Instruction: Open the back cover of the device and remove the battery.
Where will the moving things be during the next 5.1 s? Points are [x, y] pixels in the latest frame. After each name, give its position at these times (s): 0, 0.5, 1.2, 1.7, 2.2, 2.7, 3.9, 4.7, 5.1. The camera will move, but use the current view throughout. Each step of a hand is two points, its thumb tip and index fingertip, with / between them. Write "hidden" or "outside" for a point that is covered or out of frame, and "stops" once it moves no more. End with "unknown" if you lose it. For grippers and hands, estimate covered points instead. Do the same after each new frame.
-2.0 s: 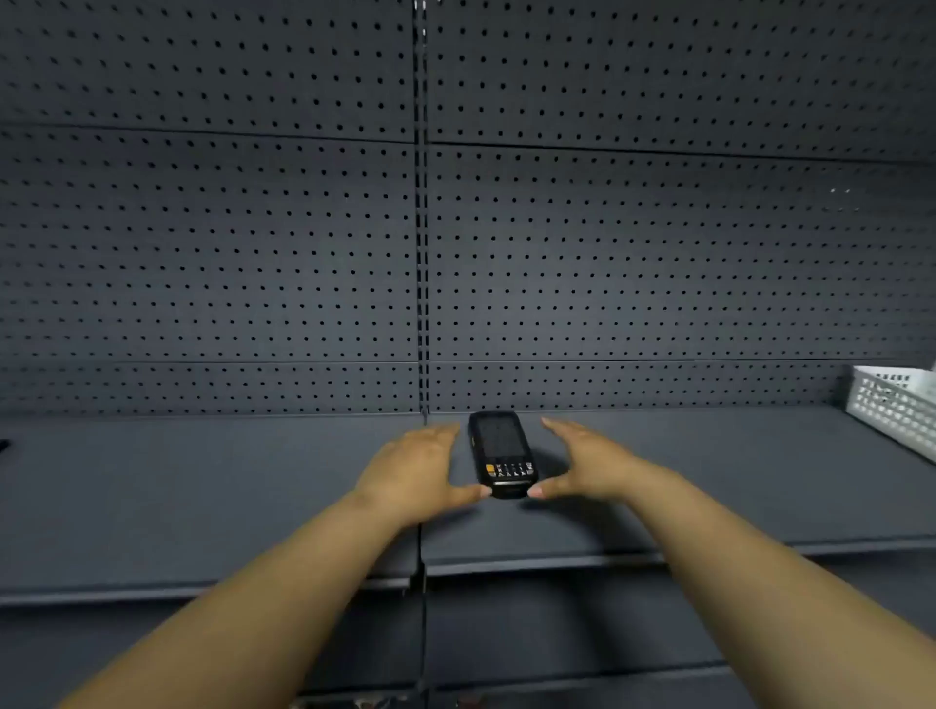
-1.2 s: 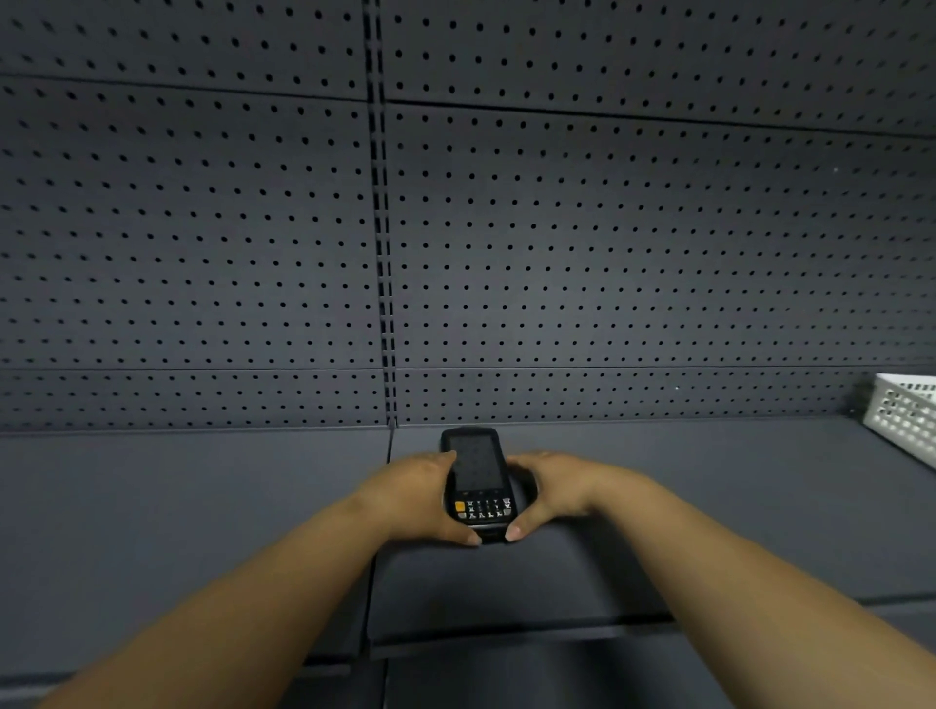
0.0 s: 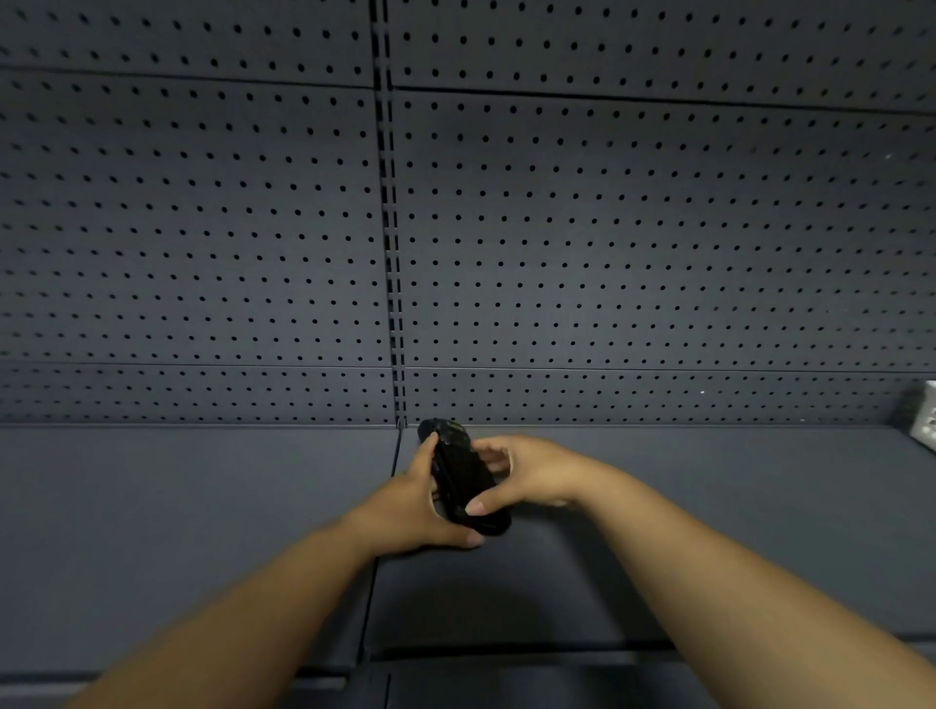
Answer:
black handheld scanner device: [464, 477] [471, 479] [491, 486] stops
black back cover: [469, 481] [474, 485] [497, 497] [495, 493] [491, 486] stops
left hand: [487, 544]/[437, 423] [487, 543]/[444, 430] [496, 548]/[457, 438] [488, 546]/[473, 450] [488, 545]/[466, 453] [486, 550]/[474, 463] [459, 448]/[456, 450] [444, 445]/[441, 452] [471, 462]/[464, 441]
right hand: [462, 516]/[458, 455] [476, 480]/[469, 480] [497, 504]/[494, 485] [507, 480]/[508, 470] [512, 445]/[508, 442] [524, 442]/[515, 445] [493, 536]/[496, 470] [494, 538]/[496, 472] [489, 500]/[498, 455]

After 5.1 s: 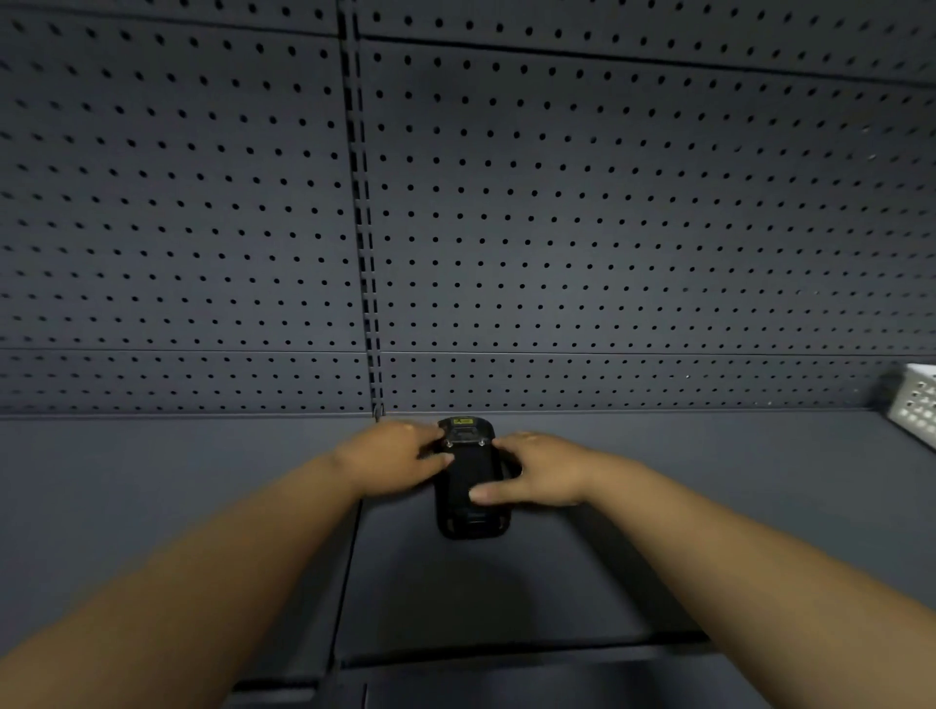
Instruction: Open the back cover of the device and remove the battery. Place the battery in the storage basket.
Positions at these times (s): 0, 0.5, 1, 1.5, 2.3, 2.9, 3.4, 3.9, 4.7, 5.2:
black back cover: [471, 481] [471, 482] [471, 478] [565, 466] [580, 485] stops
black battery with label: hidden hidden hidden [471, 476] [471, 476] [466, 478] [464, 478] [466, 478] [468, 466] [522, 426]
left hand: [451, 452]/[444, 429] [463, 534]/[459, 425] [464, 538]/[458, 433] [460, 536]/[447, 431] [464, 534]/[451, 443] [463, 533]/[450, 455] [464, 533]/[458, 458] [464, 534]/[455, 459] [463, 532]/[458, 458] [461, 460]/[444, 451]
right hand: [470, 493]/[480, 444] [468, 448]/[462, 435] [454, 438]/[463, 433] [556, 425]/[547, 431] [510, 444]/[520, 425] [471, 498]/[483, 466] [465, 483]/[466, 456] [469, 499]/[470, 452] [427, 463]/[478, 458] [509, 413]/[548, 435]

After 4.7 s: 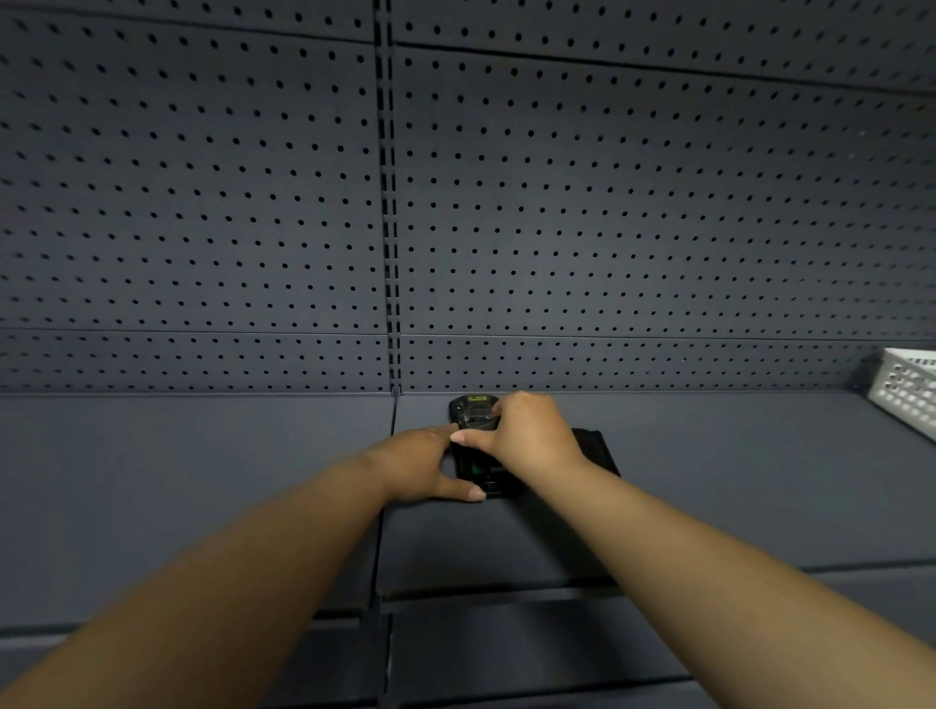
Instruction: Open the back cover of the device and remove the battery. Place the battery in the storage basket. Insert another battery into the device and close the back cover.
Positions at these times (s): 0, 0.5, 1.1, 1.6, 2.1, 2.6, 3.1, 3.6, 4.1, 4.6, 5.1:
black battery with label: [487, 433] [537, 395] [713, 380] [788, 399] [868, 372] outside outside outside outside hidden hidden
left hand: [484, 492]/[475, 430] [481, 428]/[464, 422] [635, 386]/[603, 390] [714, 409]/[676, 394] [750, 391]/[710, 381] [893, 387]/[844, 379] outside/[900, 404] outside/[907, 415] outside/[894, 405] [834, 409]/[786, 390] [685, 414]/[649, 390]
right hand: [450, 431]/[494, 428] [524, 385]/[559, 405] [693, 376]/[705, 369] [765, 397]/[769, 381] [839, 368]/[841, 361] outside outside outside outside [886, 394]/[883, 388] [745, 416]/[750, 411]

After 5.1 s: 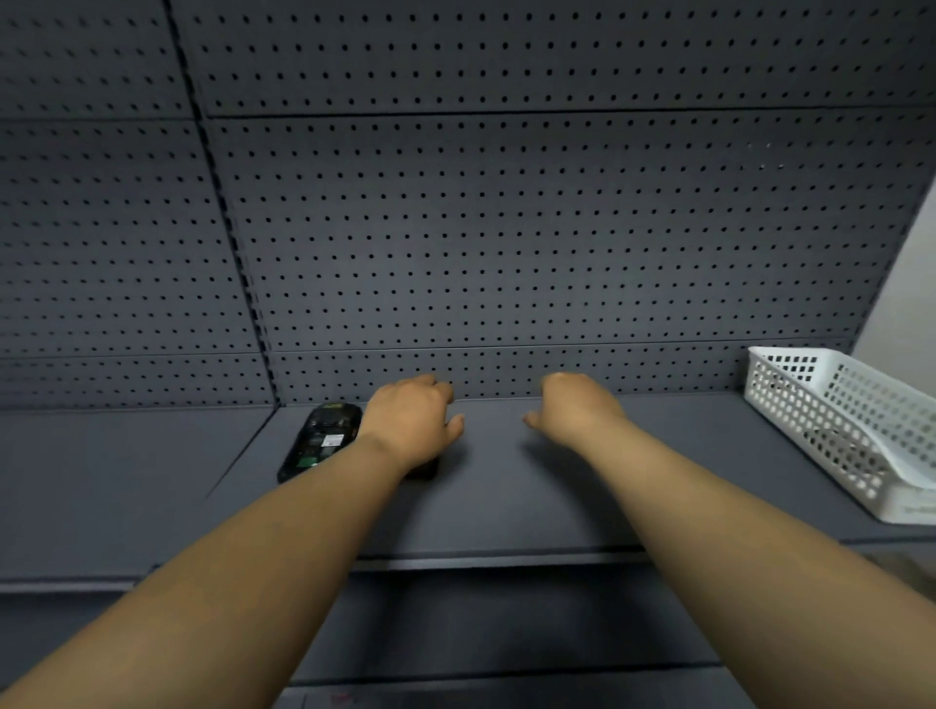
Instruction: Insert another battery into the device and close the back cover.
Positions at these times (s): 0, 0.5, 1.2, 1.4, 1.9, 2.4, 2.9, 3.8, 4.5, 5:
left hand: [464, 409]/[449, 390] [406, 420]/[396, 399] [313, 411]/[301, 396] [267, 404]/[259, 388] [147, 409]/[152, 392] [96, 422]/[106, 403] [66, 422]/[74, 407] outside outside outside
right hand: [532, 411]/[549, 408] [489, 425]/[504, 406] [392, 415]/[411, 379] [335, 406]/[361, 370] [214, 414]/[254, 383] [161, 423]/[205, 393] [131, 414]/[176, 381] outside/[10, 373] outside outside

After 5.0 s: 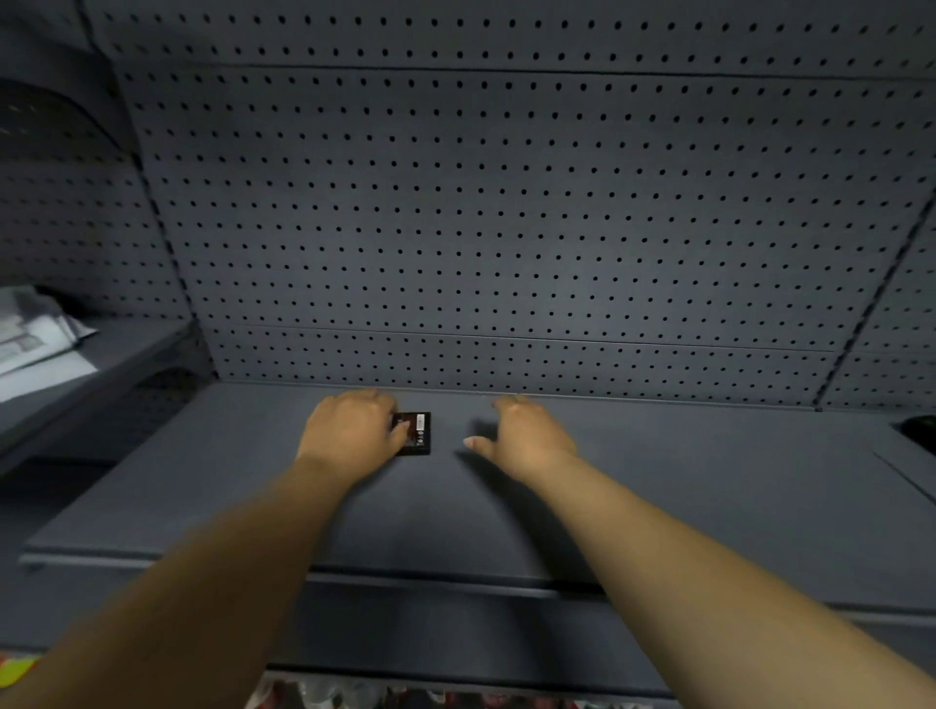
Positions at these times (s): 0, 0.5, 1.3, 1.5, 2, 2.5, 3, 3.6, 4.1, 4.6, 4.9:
black battery with label: [409, 433] [409, 429] [394, 385] [399, 384] [424, 379] [561, 395] [706, 442] [738, 428] [837, 416] outside outside
left hand: [406, 416]/[392, 407] [356, 405]/[352, 391] [379, 376]/[368, 384] [381, 374]/[371, 382] [408, 367]/[400, 377] [560, 379]/[565, 394] [718, 426]/[733, 440] [750, 410]/[765, 426] [860, 402]/[878, 420] outside outside
right hand: [466, 438]/[497, 399] [373, 443]/[420, 424] [371, 412]/[406, 372] [376, 411]/[409, 370] [397, 401]/[458, 365] [615, 403]/[648, 376] [813, 452]/[805, 444] [844, 443]/[838, 430] outside outside outside

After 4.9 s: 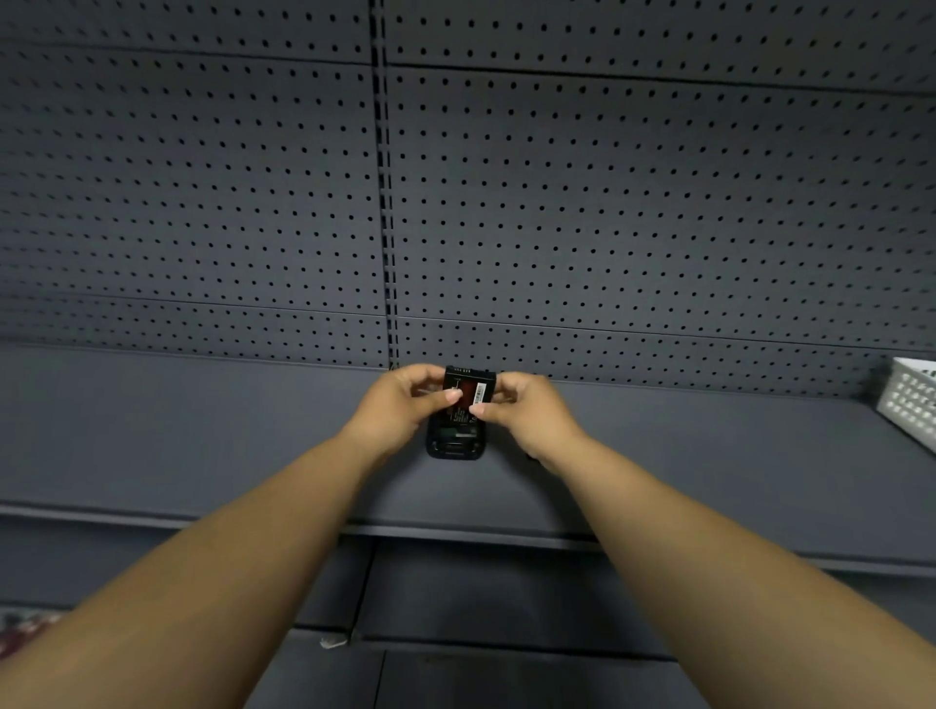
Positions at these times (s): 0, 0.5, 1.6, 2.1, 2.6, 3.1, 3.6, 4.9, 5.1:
left hand: [455, 393]/[462, 381] [451, 384]/[459, 371] [446, 419]/[442, 398] [437, 413]/[443, 391] [436, 419]/[435, 403] [439, 427]/[445, 396] [442, 418]/[449, 398] [443, 423]/[446, 403] [443, 430]/[445, 414]
right hand: [473, 412]/[470, 393] [469, 394]/[468, 376] [453, 425]/[465, 412] [461, 420]/[469, 406] stops

